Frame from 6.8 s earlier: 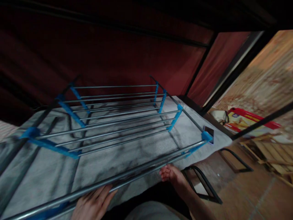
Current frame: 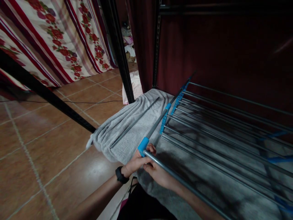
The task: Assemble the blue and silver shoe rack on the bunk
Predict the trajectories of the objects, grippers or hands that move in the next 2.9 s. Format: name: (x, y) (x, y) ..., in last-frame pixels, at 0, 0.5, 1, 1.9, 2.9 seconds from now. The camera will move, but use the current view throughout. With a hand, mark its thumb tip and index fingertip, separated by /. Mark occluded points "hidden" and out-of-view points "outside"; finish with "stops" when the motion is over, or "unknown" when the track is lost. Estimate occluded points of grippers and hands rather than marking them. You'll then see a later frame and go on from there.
blue and silver shoe rack: (211, 150) (222, 156) (219, 152) (223, 155) (217, 152)
left hand: (154, 157)/(153, 155) (152, 163)/(159, 153) (150, 163)/(157, 152) (156, 162)/(159, 149) (147, 163)/(150, 159)

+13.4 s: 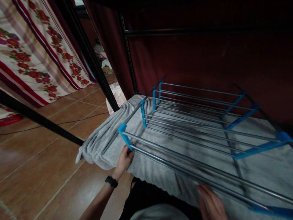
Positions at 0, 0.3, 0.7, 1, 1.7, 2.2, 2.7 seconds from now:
left hand: (133, 152)/(133, 145) (133, 152)/(134, 149) (134, 157)/(136, 153) (137, 156)/(137, 154) (139, 157)/(137, 155) stops
right hand: (193, 195)/(190, 184) (180, 175)/(176, 172) (184, 180)/(180, 175) (184, 178)/(181, 177) (184, 179)/(180, 175) (184, 179)/(180, 175) (182, 177)/(179, 177)

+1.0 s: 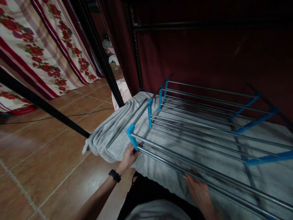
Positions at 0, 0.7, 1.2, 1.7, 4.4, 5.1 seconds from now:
blue and silver shoe rack: (195, 134) (194, 135) (194, 135) (194, 136) (189, 126) (189, 126)
left hand: (140, 152)/(140, 150) (142, 153)/(140, 151) (143, 153)/(141, 150) (143, 153)/(141, 150) (165, 167)/(169, 165) (165, 163)/(168, 163)
right hand: (186, 178)/(184, 176) (186, 179)/(182, 174) (187, 178)/(182, 175) (184, 177)/(181, 176) (190, 177)/(190, 176) (266, 219)/(267, 207)

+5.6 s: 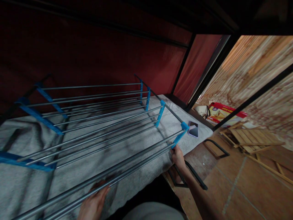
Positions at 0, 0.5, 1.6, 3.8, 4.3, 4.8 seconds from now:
blue and silver shoe rack: (112, 131) (112, 131) (117, 132) (119, 136) (108, 135) (110, 134)
left hand: (104, 191)/(111, 185) (104, 191)/(110, 184) (104, 198)/(110, 188) outside outside unknown

